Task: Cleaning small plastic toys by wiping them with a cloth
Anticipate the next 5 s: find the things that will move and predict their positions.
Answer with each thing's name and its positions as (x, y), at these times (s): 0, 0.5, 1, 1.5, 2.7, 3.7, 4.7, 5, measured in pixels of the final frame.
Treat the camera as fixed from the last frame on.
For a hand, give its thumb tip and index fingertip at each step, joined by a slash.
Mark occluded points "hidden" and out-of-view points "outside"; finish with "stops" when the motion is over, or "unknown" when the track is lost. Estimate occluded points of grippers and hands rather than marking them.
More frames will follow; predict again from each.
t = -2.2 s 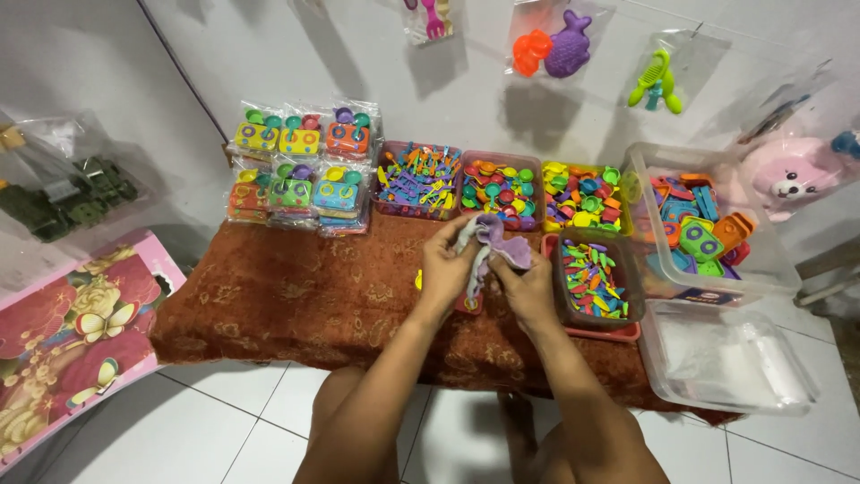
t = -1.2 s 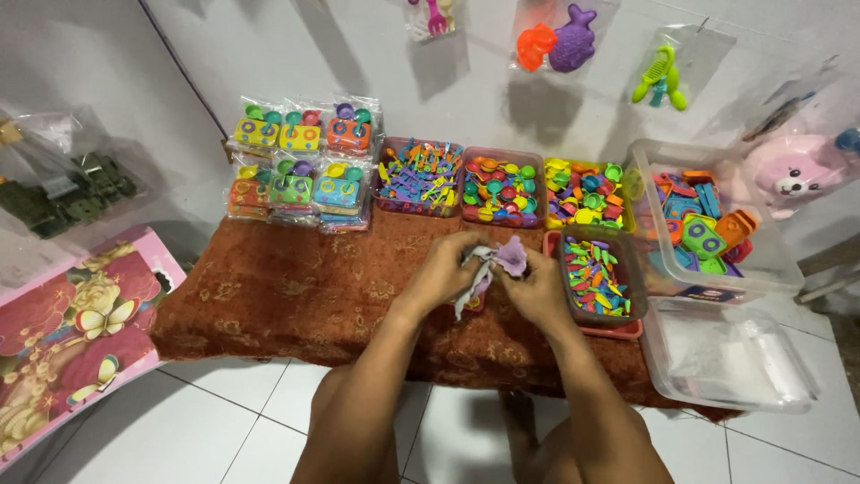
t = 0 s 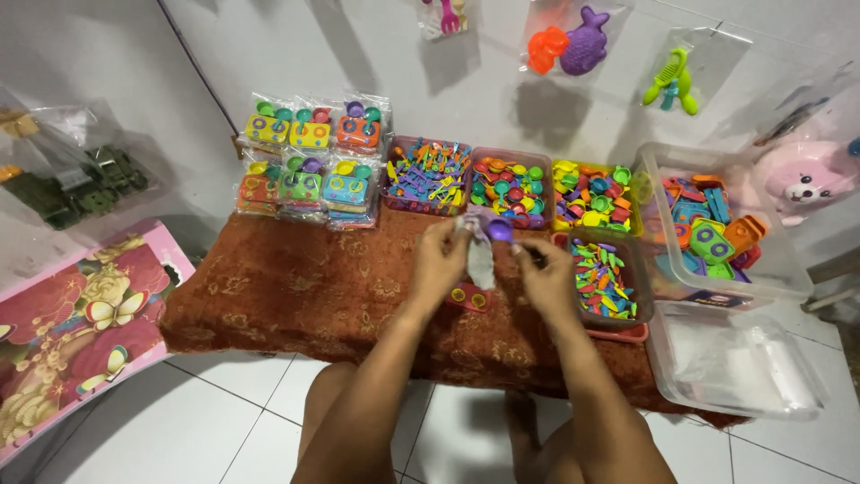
purple and white cloth: (480, 246) (399, 215) (344, 226) (345, 229) (338, 234) (341, 232) (372, 230) (370, 230)
purple toy pan: (500, 233) (476, 282) (472, 269) stops
left hand: (466, 233)/(471, 223) (355, 209)/(378, 195) (264, 228)/(300, 211) (292, 229)/(322, 212) (295, 233)/(322, 213) (308, 231)/(329, 214) (343, 213)/(363, 210) (341, 213)/(360, 210)
right hand: (515, 251)/(514, 245) (500, 273)/(499, 271) (447, 179)/(447, 176) (428, 156)/(428, 157) (426, 153)/(425, 149) (414, 172)/(411, 172) (444, 164)/(447, 160) (452, 165)/(453, 164)

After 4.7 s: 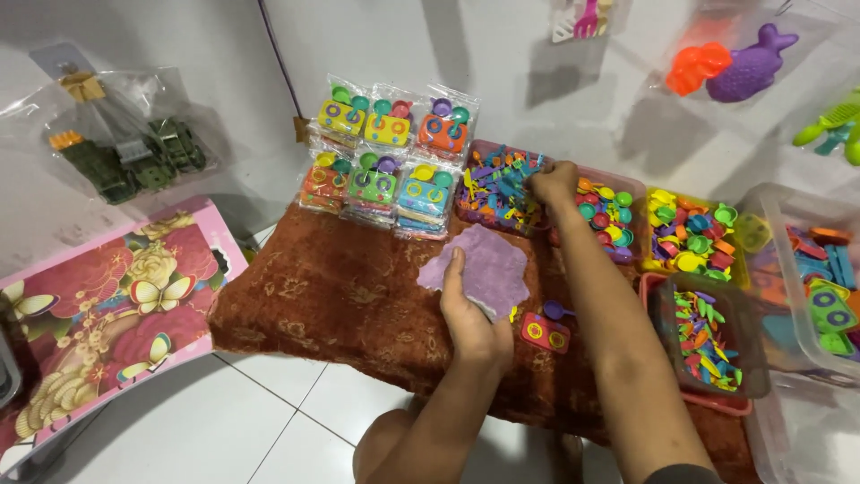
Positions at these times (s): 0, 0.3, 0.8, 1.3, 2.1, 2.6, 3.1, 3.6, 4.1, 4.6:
purple and white cloth: (481, 270) (479, 270) (479, 270) (480, 268) (485, 259) (540, 258) (587, 262) (590, 282) (595, 288) (614, 298)
bunch of blue toy utensils: hidden hidden (542, 167) (548, 165) (559, 162) (560, 261) (599, 263) (592, 284) (595, 285) (607, 300)
left hand: (455, 249)/(468, 243) (453, 249)/(466, 243) (453, 248)/(467, 242) (452, 248)/(466, 242) (471, 237)/(480, 228) (550, 240)/(564, 236) (577, 252)/(573, 247) (588, 282)/(564, 270) (613, 289)/(593, 272) (574, 257)/(601, 278)
right hand: (530, 181)/(533, 177) (539, 183)/(539, 182) (525, 174)/(531, 167) (528, 191)/(523, 179) (561, 172)/(557, 160) (570, 270)/(567, 254) (676, 275)/(672, 277) (668, 270)/(653, 275) (621, 291)/(624, 283) (636, 287)/(639, 278)

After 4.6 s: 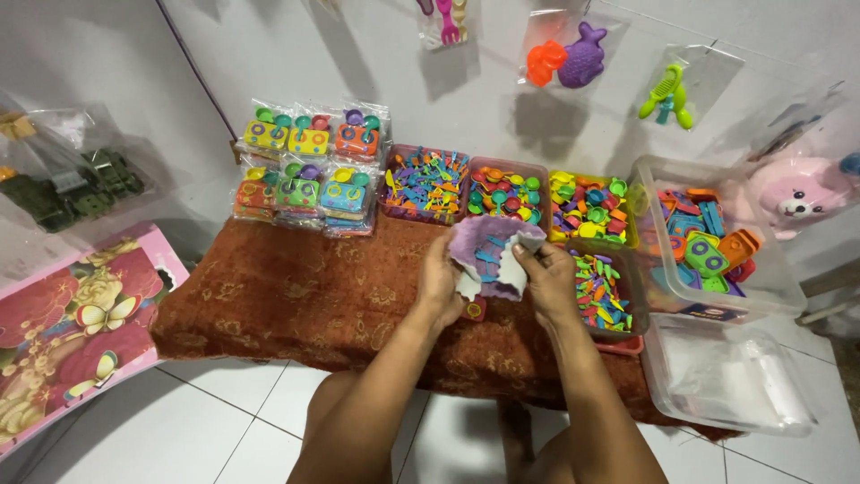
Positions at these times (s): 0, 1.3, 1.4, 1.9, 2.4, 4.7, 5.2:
purple and white cloth: (493, 257) (494, 257) (496, 255) (500, 248) (503, 249) (517, 237) (517, 228)
left hand: (449, 224)/(476, 239) (487, 243)/(479, 233) (487, 243)/(479, 231) (492, 255)/(486, 241) (501, 258)/(497, 252) unknown
right hand: (514, 247)/(518, 240) (506, 255)/(505, 255) (509, 257)/(510, 253) (509, 252)/(512, 249) (520, 242)/(520, 243) (531, 229)/(533, 228) (541, 224)/(534, 220)

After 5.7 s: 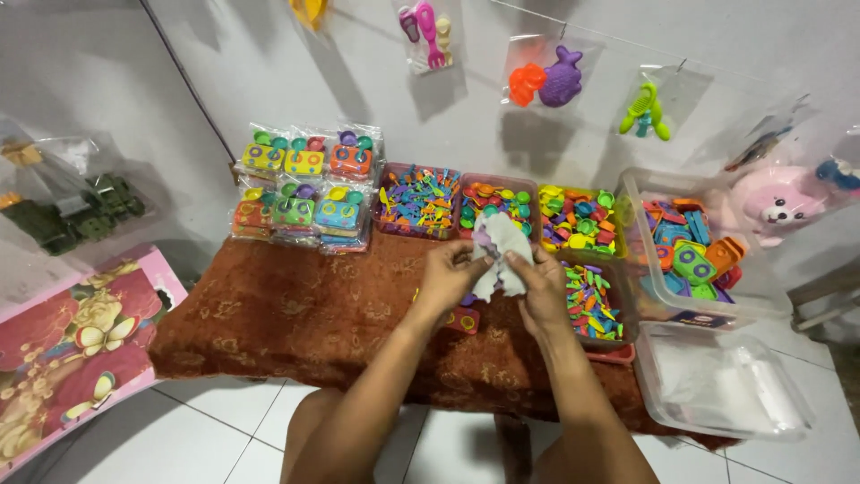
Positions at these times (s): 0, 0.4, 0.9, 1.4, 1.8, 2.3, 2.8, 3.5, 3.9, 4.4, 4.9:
purple and white cloth: (500, 253) (491, 257) (486, 256) (487, 242) (488, 243) (485, 248) (489, 264) (490, 265) (491, 273) (487, 277) (490, 267)
left hand: (491, 267)/(484, 251) (489, 269)/(482, 256) (483, 268)/(478, 253) (480, 266)/(470, 251) (479, 263)/(470, 251) (479, 264)/(471, 249) (483, 269)/(478, 264) (480, 259)/(481, 251) (482, 267)/(483, 266) (484, 273)/(479, 268) (483, 262)/(477, 253)
right hand: (511, 252)/(513, 246) (501, 259)/(505, 253) (496, 254)/(496, 251) (497, 258)/(500, 259) (497, 262)/(498, 266) (501, 255)/(499, 260) (499, 260)/(499, 255) (502, 258)/(496, 269) (498, 263)/(502, 254) (496, 264)/(496, 260) (496, 260)/(497, 264)

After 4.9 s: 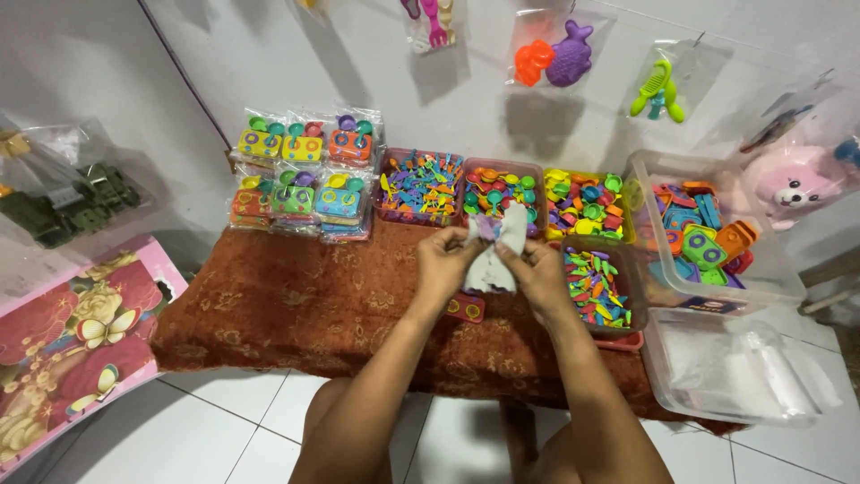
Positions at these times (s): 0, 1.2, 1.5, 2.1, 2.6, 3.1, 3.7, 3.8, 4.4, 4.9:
purple and white cloth: (493, 250) (488, 241) (491, 239) (486, 246) (473, 252) (428, 214) (458, 222) (459, 224) (491, 258) (485, 258)
bunch of blue toy utensils: (492, 230) (489, 225) (490, 232) (492, 242) (500, 251) (504, 295) (493, 303) stops
left hand: (486, 245)/(480, 236) (474, 238)/(475, 233) (488, 254)/(478, 233) (481, 249)/(473, 235) (456, 252)/(462, 239) (403, 212)/(410, 202) (426, 210)/(442, 197) (434, 213)/(446, 201) (480, 238)/(491, 235) (478, 236)/(492, 237)
right hand: (500, 243)/(501, 247) (499, 249)/(507, 232) (504, 249)/(510, 230) (502, 256)/(535, 210) (508, 249)/(513, 239) (505, 306)/(501, 288) (581, 281)/(579, 274) (585, 279)/(581, 275) (514, 255)/(518, 246) (505, 261)/(496, 254)

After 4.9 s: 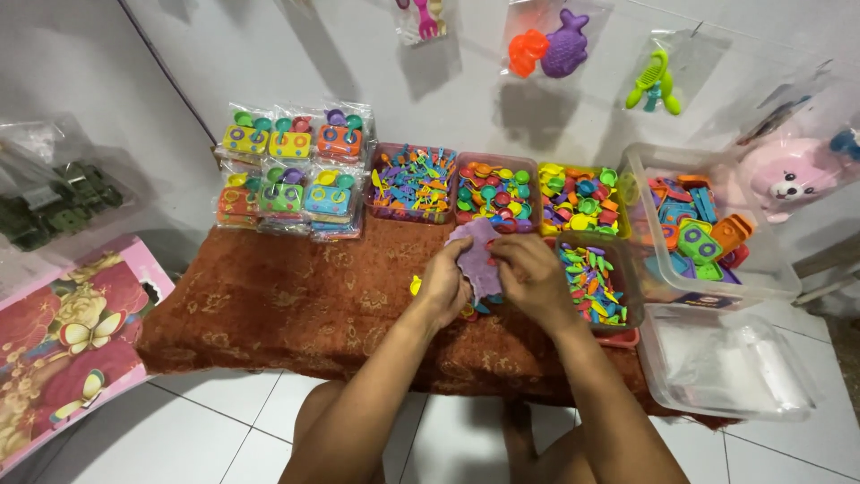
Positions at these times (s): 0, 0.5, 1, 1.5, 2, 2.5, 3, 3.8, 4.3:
purple and white cloth: (477, 257) (472, 253) (476, 253) (469, 250) (470, 251) (471, 248) (464, 242) (467, 241) (457, 245)
small red toy pieces: (492, 251) (494, 252) (496, 252) hidden hidden hidden hidden hidden (493, 316)
left hand: (470, 234)/(484, 235) (470, 237)/(481, 241) (473, 233)/(479, 239) (470, 234)/(477, 239) (466, 233)/(475, 238) (476, 233)/(479, 244) (474, 232)/(479, 245) (469, 234)/(474, 242) (442, 226)/(453, 226)
right hand: (497, 261)/(488, 253) (486, 270)/(479, 260) (497, 258)/(491, 251) (485, 265)/(476, 267) (487, 264)/(483, 263) (494, 262)/(488, 258) (479, 270)/(470, 268) (476, 265)/(470, 263) (510, 288)/(507, 288)

